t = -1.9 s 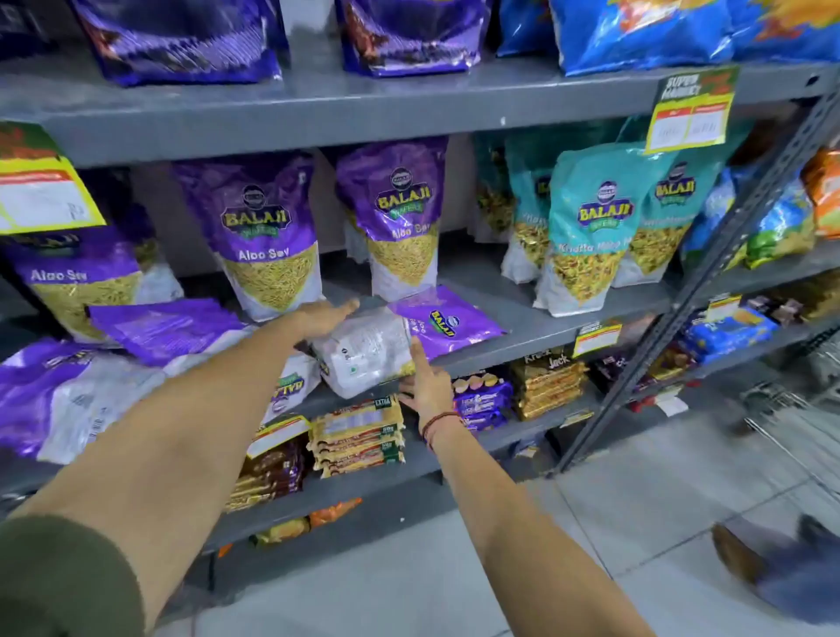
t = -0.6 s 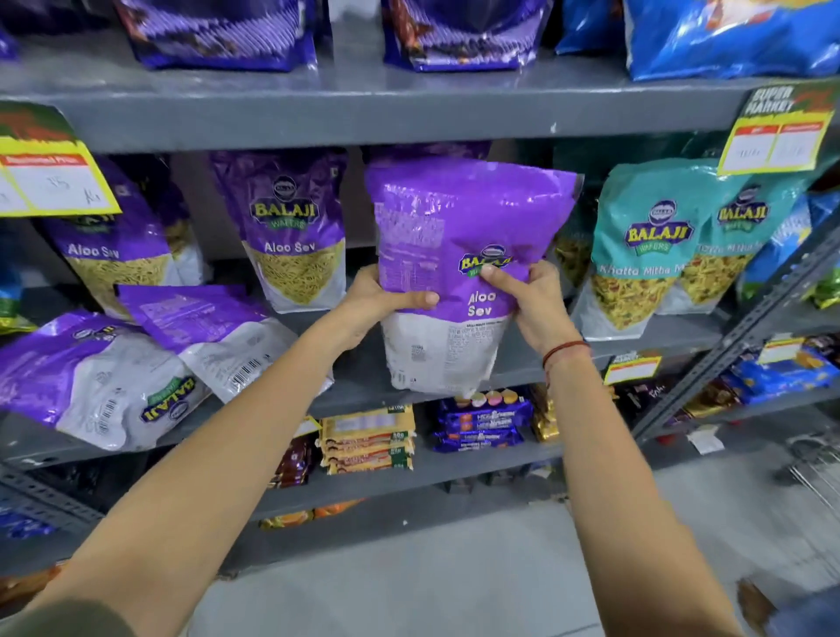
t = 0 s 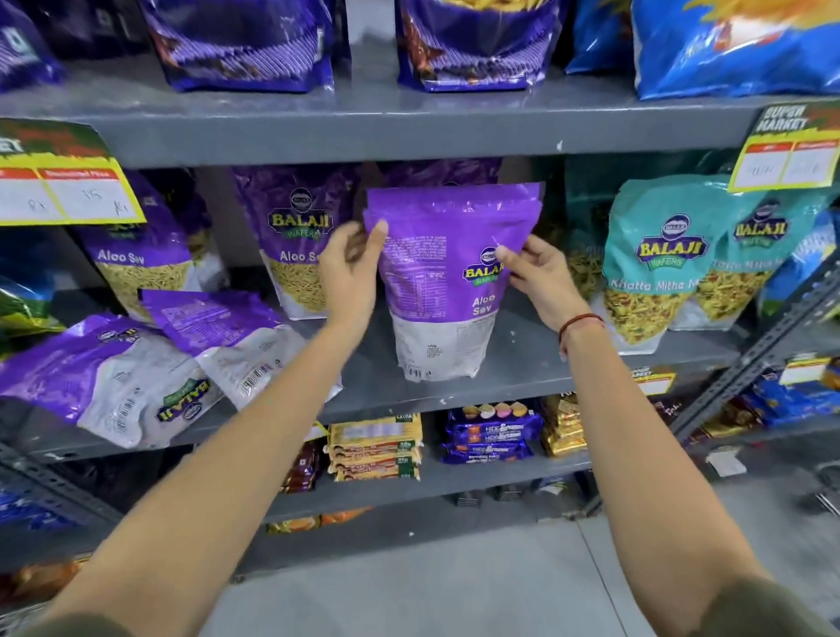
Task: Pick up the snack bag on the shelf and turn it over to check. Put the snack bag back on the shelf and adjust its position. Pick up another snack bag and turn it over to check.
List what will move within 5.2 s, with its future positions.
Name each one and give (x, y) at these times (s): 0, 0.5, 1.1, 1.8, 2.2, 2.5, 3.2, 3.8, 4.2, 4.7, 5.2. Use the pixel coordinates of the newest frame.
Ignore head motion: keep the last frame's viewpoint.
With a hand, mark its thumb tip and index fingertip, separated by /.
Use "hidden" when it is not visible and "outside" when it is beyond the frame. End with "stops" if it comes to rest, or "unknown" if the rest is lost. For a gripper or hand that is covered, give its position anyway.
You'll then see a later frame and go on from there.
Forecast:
purple Balaji Aloo Sev snack bag: (446, 278) (460, 275) (444, 257) (462, 273) (472, 272) stops
purple Balaji Aloo Sev snack bag: (240, 345) (240, 345) (240, 345) (240, 345) (240, 345) (256, 355) (232, 371) (236, 386) (245, 328) (266, 297) (263, 301)
left hand: (380, 228)/(380, 232) (493, 369)/(439, 343) (431, 326)/(413, 307) (435, 342)/(426, 323) (392, 307)/(374, 297) (263, 316)/(194, 316) (280, 372)/(271, 381) (206, 332)/(250, 353) (230, 307)/(235, 295) (201, 221)/(191, 220) (297, 359)/(276, 361)
right hand: (494, 253)/(496, 238) (461, 290)/(469, 315) (461, 304)/(484, 293) (478, 314)/(481, 330) (486, 337)/(493, 337) (376, 344)/(382, 348) (323, 331)/(327, 364) (248, 331)/(240, 353) (265, 299)/(271, 302) (307, 223)/(321, 215) (306, 283)/(311, 281)

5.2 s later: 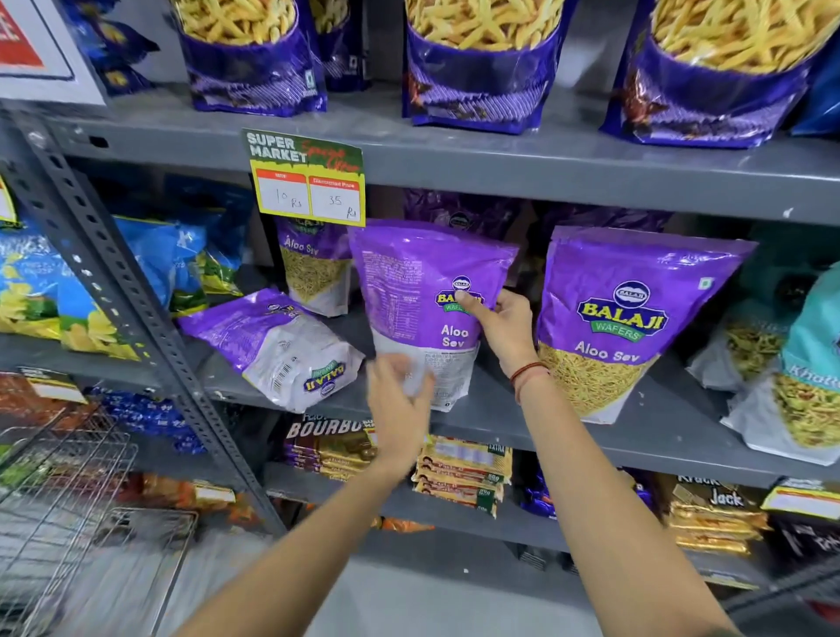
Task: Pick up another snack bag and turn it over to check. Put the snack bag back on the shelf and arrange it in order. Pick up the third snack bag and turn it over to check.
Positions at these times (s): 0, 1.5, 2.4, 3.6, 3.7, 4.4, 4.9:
purple Balaji Aloo Sev snack bag: (427, 309) (437, 291) (451, 301) stops
purple Balaji Aloo Sev snack bag: (273, 347) (273, 347) (279, 345) (282, 371) (283, 378) (284, 282) (281, 298)
left hand: (432, 366)/(412, 364) (419, 345)/(401, 324) (305, 328)/(283, 320) (267, 362)/(284, 374) (264, 377)/(282, 385) (253, 273)/(242, 261) (219, 254)/(202, 246)
right hand: (455, 299)/(460, 298) (446, 337)/(463, 325) (387, 356)/(396, 367) (298, 318)/(271, 356) (282, 326)/(270, 354) (297, 275)/(303, 257) (303, 272)/(308, 258)

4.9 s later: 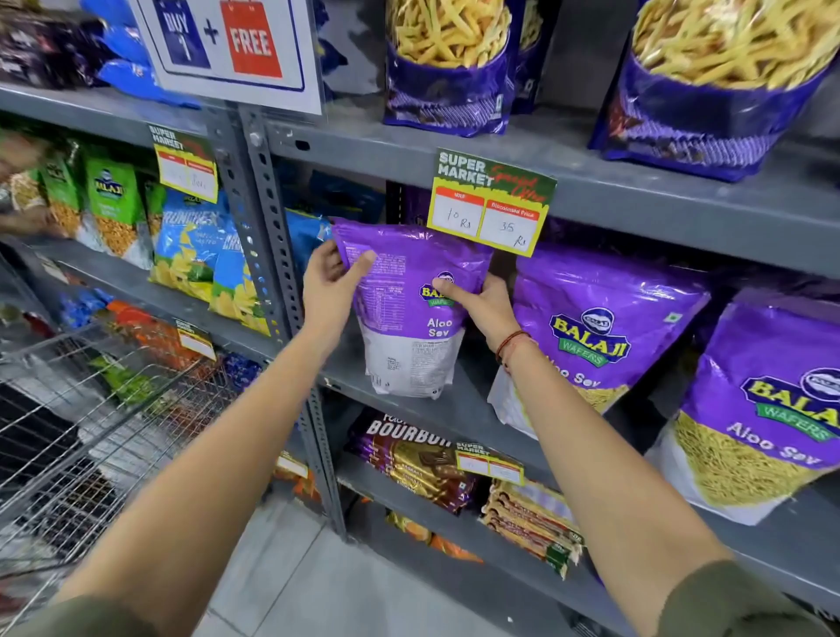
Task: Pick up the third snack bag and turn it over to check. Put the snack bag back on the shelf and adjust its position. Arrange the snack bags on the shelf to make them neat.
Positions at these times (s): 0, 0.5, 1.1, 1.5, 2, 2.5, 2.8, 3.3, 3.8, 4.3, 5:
purple Balaji Aloo Sev snack bag: (588, 343) (588, 343) (588, 343) (588, 343) (588, 343) (588, 343) (588, 343) (588, 343) (588, 343) (588, 343) (559, 342)
purple Balaji Aloo Sev snack bag: (409, 307) (408, 307) (398, 297) (400, 284) (397, 291) (397, 299) (394, 295) (393, 292) (389, 293) (377, 294) (377, 294)
left hand: (368, 257)/(353, 247) (444, 394)/(393, 364) (395, 367)/(368, 331) (366, 344)/(362, 333) (354, 337)/(359, 341) (343, 267)/(352, 264) (349, 253)/(357, 261) (340, 283)/(343, 287) (362, 330)/(352, 324) (479, 383)/(464, 356) (532, 399)/(501, 360)
right hand: (436, 286)/(443, 274) (423, 290)/(433, 329) (420, 345)/(455, 320) (399, 349)/(435, 329) (385, 359)/(410, 357) (441, 290)/(449, 279) (451, 263)/(450, 259) (428, 308)/(436, 297) (392, 355)/(402, 346) (531, 404)/(557, 406) (545, 403)/(587, 390)

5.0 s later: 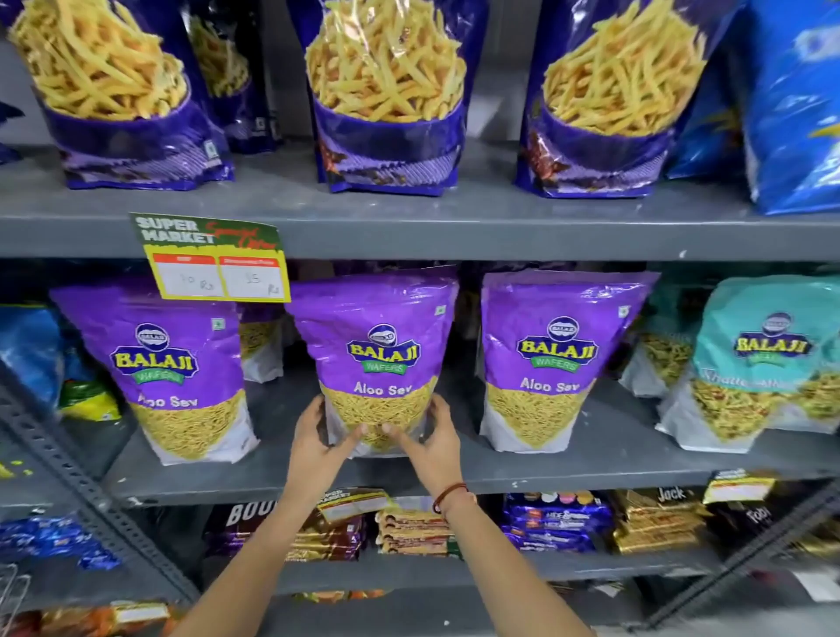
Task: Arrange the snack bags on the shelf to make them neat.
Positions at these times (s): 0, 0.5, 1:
purple Balaji Aloo Sev snack bag: (551, 359) (551, 359) (568, 353)
left hand: (370, 425)/(335, 396) (498, 449)/(463, 405) (556, 460)/(521, 401)
right hand: (383, 424)/(419, 394) (537, 417)/(589, 403) (557, 416)/(587, 388)

